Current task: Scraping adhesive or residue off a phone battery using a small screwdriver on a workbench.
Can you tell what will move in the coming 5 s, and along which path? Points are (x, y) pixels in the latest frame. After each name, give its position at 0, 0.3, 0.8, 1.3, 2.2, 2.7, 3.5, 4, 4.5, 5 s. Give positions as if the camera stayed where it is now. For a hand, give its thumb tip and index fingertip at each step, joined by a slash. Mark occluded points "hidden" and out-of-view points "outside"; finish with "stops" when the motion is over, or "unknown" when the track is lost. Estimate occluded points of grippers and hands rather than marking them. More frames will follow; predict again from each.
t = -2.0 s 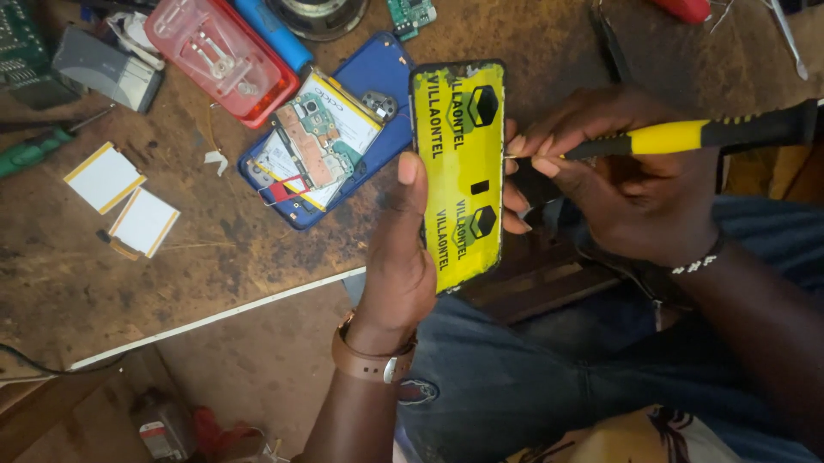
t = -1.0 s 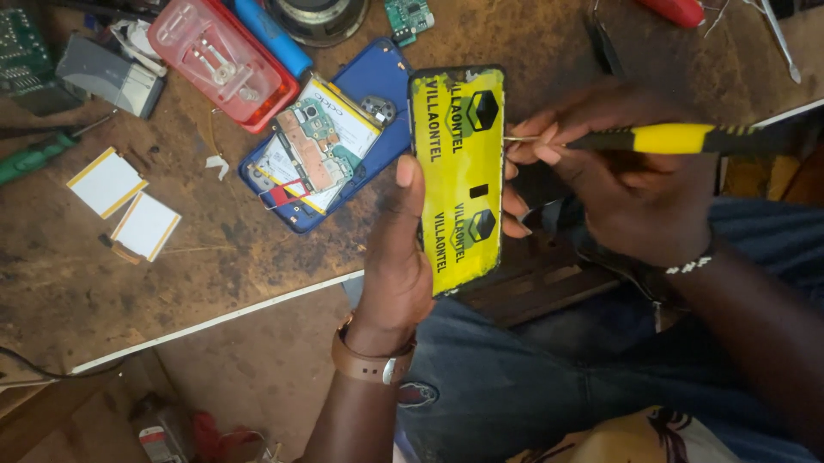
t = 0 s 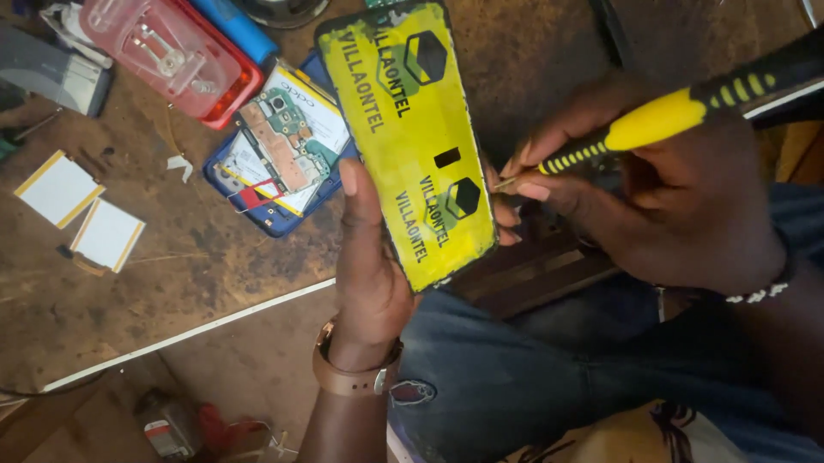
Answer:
yellow Villaontel phone panel: (412, 152) (421, 155) (423, 155) (428, 154) (363, 178) (349, 188) (346, 187) (348, 186) (351, 188) (356, 191)
yellow and black screwdriver: (640, 127) (628, 138) (580, 184) (600, 208) (679, 334) (681, 342) (658, 328) (658, 331) (646, 326) (634, 319)
left hand: (349, 178)/(451, 129) (358, 182)/(467, 137) (372, 178)/(440, 111) (358, 168)/(433, 110) (476, 235)/(477, 193) (479, 241)/(462, 191) (481, 234)/(464, 188) (477, 235)/(468, 188) (476, 239)/(464, 189) (479, 236)/(470, 194)
right hand: (525, 187)/(534, 150) (516, 186)/(518, 157) (502, 223)/(491, 210) (530, 242)/(512, 237) (587, 297)/(590, 239) (579, 330)/(565, 271) (569, 319)/(561, 254) (568, 319)/(555, 264) stops

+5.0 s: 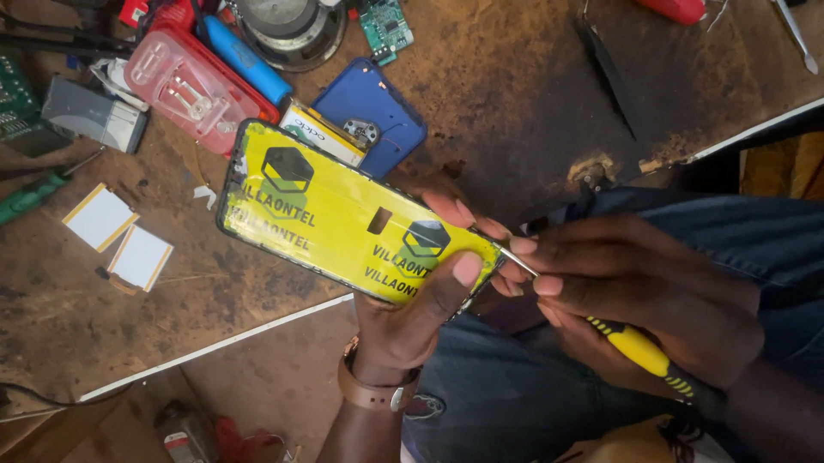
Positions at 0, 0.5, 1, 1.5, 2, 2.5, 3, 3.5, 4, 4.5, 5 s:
yellow Villaontel phone panel: (358, 220) (357, 223) (355, 226) (355, 227) (361, 231) (387, 206) (357, 206) (358, 218) (355, 223) stops
yellow and black screwdriver: (622, 338) (650, 354) (638, 348) (633, 343) (670, 349) (682, 342) (671, 327) (667, 345) (649, 349) (640, 349) (636, 348)
left hand: (471, 260)/(463, 220) (474, 267)/(466, 226) (472, 264)/(463, 221) (472, 263)/(465, 218) (483, 270)/(468, 228) (478, 265)/(479, 189) (461, 257)/(443, 201) (466, 270)/(447, 213) (468, 269)/(448, 216) stops
right hand: (562, 341)/(540, 284) (573, 338)/(559, 285) (577, 335)/(545, 283) (544, 318)/(540, 281) (588, 331)/(575, 283) (578, 327)/(557, 269) (584, 301)/(556, 253) (586, 338)/(567, 286) (560, 329)/(560, 286) (552, 334)/(553, 293) (581, 352)/(553, 303)

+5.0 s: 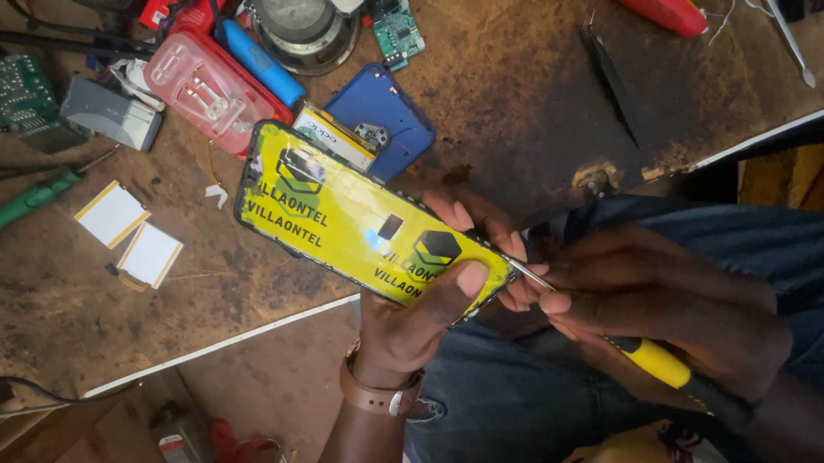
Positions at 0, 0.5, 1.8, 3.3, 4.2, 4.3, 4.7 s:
yellow Villaontel phone panel: (368, 225) (368, 224) (373, 223) (436, 250) (465, 233) (455, 228) (387, 227)
yellow and black screwdriver: (640, 351) (630, 358) (622, 372) (625, 283) (595, 306) (597, 309) (653, 305)
left hand: (478, 270)/(462, 222) (474, 265)/(464, 219) (485, 263)/(473, 224) (533, 261)/(520, 219) (530, 287)/(530, 222) (521, 284)/(509, 238) (468, 299)/(483, 235)
right hand: (585, 354)/(558, 306) (531, 338)/(534, 304) (525, 330)/(516, 295) (541, 255)/(555, 228) (532, 287)/(572, 303) (549, 273)/(571, 306) (597, 267)/(606, 294)

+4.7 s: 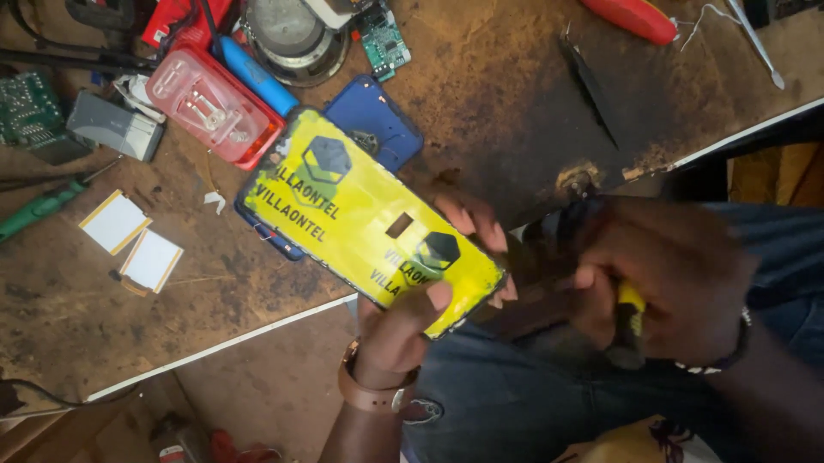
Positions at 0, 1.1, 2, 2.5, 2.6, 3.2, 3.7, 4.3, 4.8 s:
yellow Villaontel phone panel: (373, 223) (370, 239) (514, 319) (484, 285) (481, 293) (471, 300) (475, 299) (532, 318) (518, 323)
yellow and black screwdriver: (630, 293) (554, 263) (598, 244) (743, 178) (756, 246) (690, 303) (684, 301) (710, 344) (689, 309)
left hand: (450, 288)/(466, 229) (467, 269)/(458, 225) (489, 251)/(545, 173) (425, 221)/(520, 193) (421, 231)/(517, 208) (402, 246)/(485, 217) (408, 237)/(510, 211) (516, 340)/(563, 238) (489, 292)/(557, 234)
right hand: (575, 257)/(587, 285) (516, 303)/(509, 279) (562, 268)/(525, 235) (809, 175)/(681, 173) (668, 250)/(668, 208) (593, 291)/(573, 244) (578, 286)/(566, 245) (571, 325)/(581, 278) (584, 269)/(565, 256)

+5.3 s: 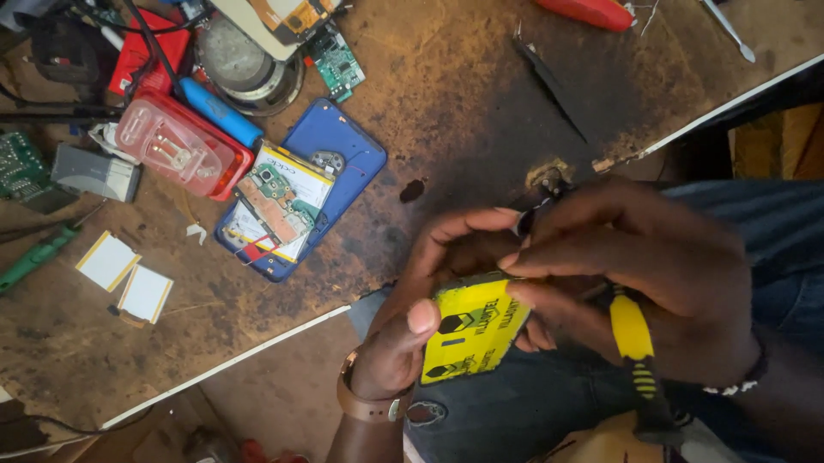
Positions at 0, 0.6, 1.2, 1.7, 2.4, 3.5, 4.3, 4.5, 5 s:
yellow Villaontel phone panel: (474, 332) (474, 328) (469, 328) (472, 331) (452, 331) (480, 305) (477, 308) (463, 312) (435, 324)
yellow and black screwdriver: (627, 316) (645, 245) (639, 275) (643, 261) (695, 121) (528, 250) (538, 264) (624, 236) (702, 196)
left hand: (427, 301)/(507, 219) (426, 288)/(505, 213) (416, 283)/(497, 213) (418, 282)/(499, 213) (384, 284)/(471, 216) (450, 256)/(501, 172) (460, 265)/(518, 183) (405, 259)/(498, 169) (355, 255)/(487, 203)
right hand: (514, 296)/(514, 258) (537, 251)/(514, 246) (538, 244)/(517, 239) (546, 242)/(527, 255) (614, 75)/(619, 123) (516, 212)/(523, 230) (495, 234)/(524, 250) (575, 195)/(573, 227) (749, 198)/(624, 246)

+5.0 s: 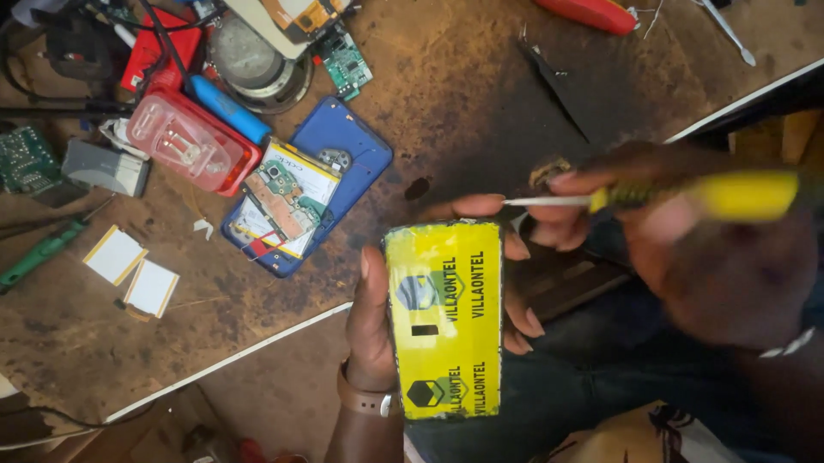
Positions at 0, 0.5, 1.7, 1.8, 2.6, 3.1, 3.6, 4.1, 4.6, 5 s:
yellow Villaontel phone panel: (445, 322) (441, 322) (442, 322) (442, 323) (440, 333) (444, 335) (446, 331) (446, 335) (457, 338) (455, 333)
yellow and black screwdriver: (715, 195) (658, 277) (642, 283) (644, 282) (657, 269) (674, 266) (666, 275) (657, 273) (645, 268) (742, 210)
left hand: (368, 252)/(496, 203) (361, 257)/(495, 210) (363, 254)/(494, 211) (362, 254)/(497, 212) (365, 249)/(495, 219) (369, 248)/(502, 218) (372, 256)/(504, 220) (373, 261)/(502, 227) (389, 264)/(520, 232) (371, 272)/(516, 210)
right hand: (761, 198)/(637, 245) (568, 279)/(532, 232) (585, 285)/(531, 248) (568, 280)/(532, 248) (591, 294)/(538, 248) (624, 292)/(559, 247) (607, 283)/(554, 247) (544, 278)/(532, 256) (540, 269)/(526, 247) (678, 227)/(620, 202)

